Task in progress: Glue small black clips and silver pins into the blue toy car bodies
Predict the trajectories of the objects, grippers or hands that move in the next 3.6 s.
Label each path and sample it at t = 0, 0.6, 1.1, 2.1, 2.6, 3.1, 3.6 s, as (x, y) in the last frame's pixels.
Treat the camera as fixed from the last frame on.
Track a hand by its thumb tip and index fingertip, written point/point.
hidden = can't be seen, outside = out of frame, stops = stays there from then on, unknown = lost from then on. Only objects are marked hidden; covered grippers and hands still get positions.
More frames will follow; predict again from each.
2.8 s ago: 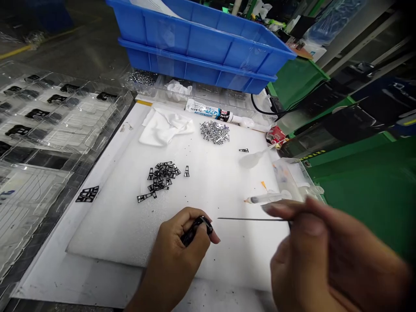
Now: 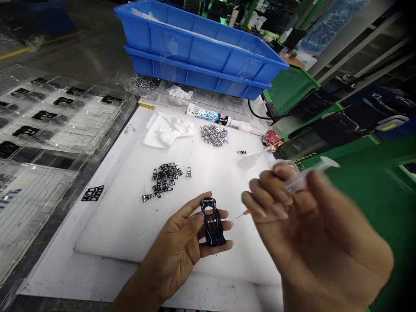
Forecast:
syringe with orange tip: (291, 185) (259, 205) (257, 207) (262, 214) (280, 214) (299, 213) (267, 216)
right hand: (317, 168)/(279, 176) (285, 180)/(260, 195) (280, 183)/(260, 200) (282, 192)/(268, 210) unknown

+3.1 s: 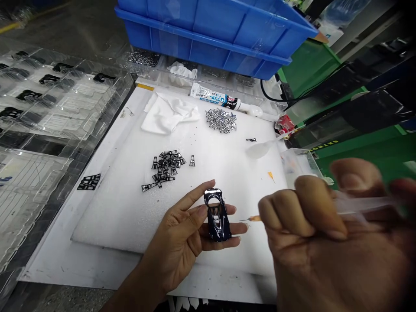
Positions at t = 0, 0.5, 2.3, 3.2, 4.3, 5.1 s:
blue toy car body: (217, 215) (218, 215) (218, 242) (209, 207) (209, 208) (235, 237)
syringe with orange tip: (328, 210) (287, 213) (282, 184) stops
small black clip: (192, 161) (192, 161) (192, 161) (218, 211) (213, 214) hidden
left hand: (210, 203)/(214, 182) (210, 206)/(217, 182) (210, 216)/(231, 204) (198, 198)/(198, 176) (197, 199)/(197, 178) (221, 236)/(243, 229)
right hand: (407, 177)/(369, 194) (324, 173)/(297, 203) unknown

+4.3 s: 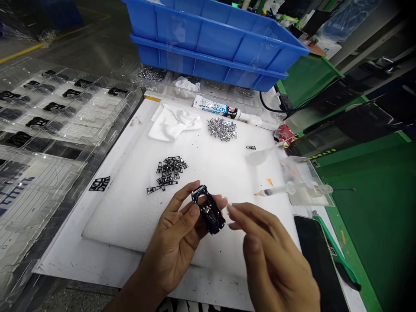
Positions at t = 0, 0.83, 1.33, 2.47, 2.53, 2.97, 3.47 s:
blue toy car body: (209, 210) (232, 237) (230, 249) (214, 220) stops
left hand: (197, 202)/(198, 182) (219, 237)/(237, 226) (212, 248)/(221, 242) (210, 221)/(214, 219) stops
right hand: (241, 233)/(229, 209) (240, 241)/(244, 233) (237, 254)/(237, 256) (224, 225)/(229, 209) (222, 224)/(229, 209) (218, 222)/(226, 212) (222, 222)/(229, 215)

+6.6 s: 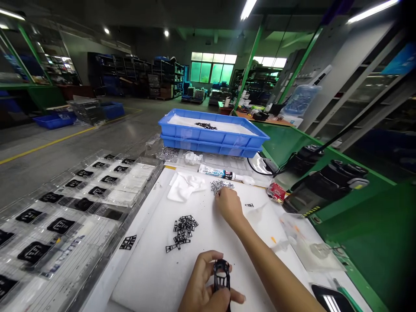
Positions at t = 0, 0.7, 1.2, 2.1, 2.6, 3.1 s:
blue toy car body: hidden (218, 281) (223, 292) (218, 284) (218, 287) (218, 288)
small silver pin: (216, 192) (220, 231) (225, 266) hidden hidden hidden
right hand: (212, 195)/(218, 193) (222, 218)/(225, 217) (227, 264)/(229, 270) unknown

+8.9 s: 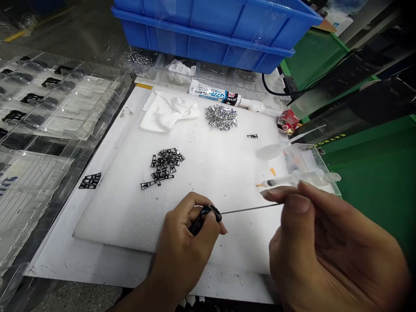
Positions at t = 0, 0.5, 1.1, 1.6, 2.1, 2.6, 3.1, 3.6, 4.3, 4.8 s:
blue toy car body: (204, 218) (204, 218) (205, 222) (202, 217) (216, 216) stops
syringe with orange tip: (280, 182) (280, 182) (280, 182) (276, 179) (329, 187) (277, 201) (276, 205) (279, 207) (296, 216) (353, 218)
thin metal rod: hidden hidden (387, 175) (351, 175) stops
left hand: (216, 209)/(218, 221) (217, 208)/(217, 219) (219, 210)/(220, 227) (215, 203)/(213, 214) (210, 202)/(216, 184) (213, 204)/(218, 185) (213, 204)/(219, 187) (212, 203)/(216, 184) (212, 201)/(216, 184) (209, 203)/(216, 184)

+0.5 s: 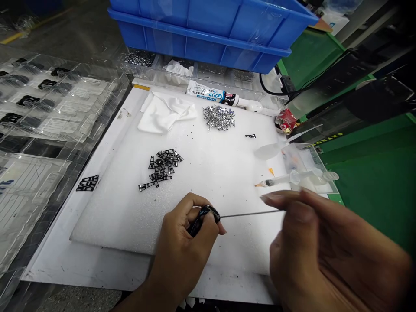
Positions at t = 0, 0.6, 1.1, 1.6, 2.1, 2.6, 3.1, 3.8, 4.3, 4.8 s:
blue toy car body: (203, 219) (204, 223) (201, 218) (216, 217) stops
syringe with orange tip: (280, 180) (280, 180) (275, 179) (327, 187) (276, 201) (275, 205) (278, 207) (295, 216) (352, 217) (281, 218)
thin metal rod: hidden (386, 174) (350, 174) stops
left hand: (216, 209)/(216, 220) (218, 211)/(219, 228) (214, 204)/(212, 215) (209, 203)/(215, 184) (212, 205)/(217, 186) (212, 204)/(217, 187) (211, 203)/(215, 185) stops

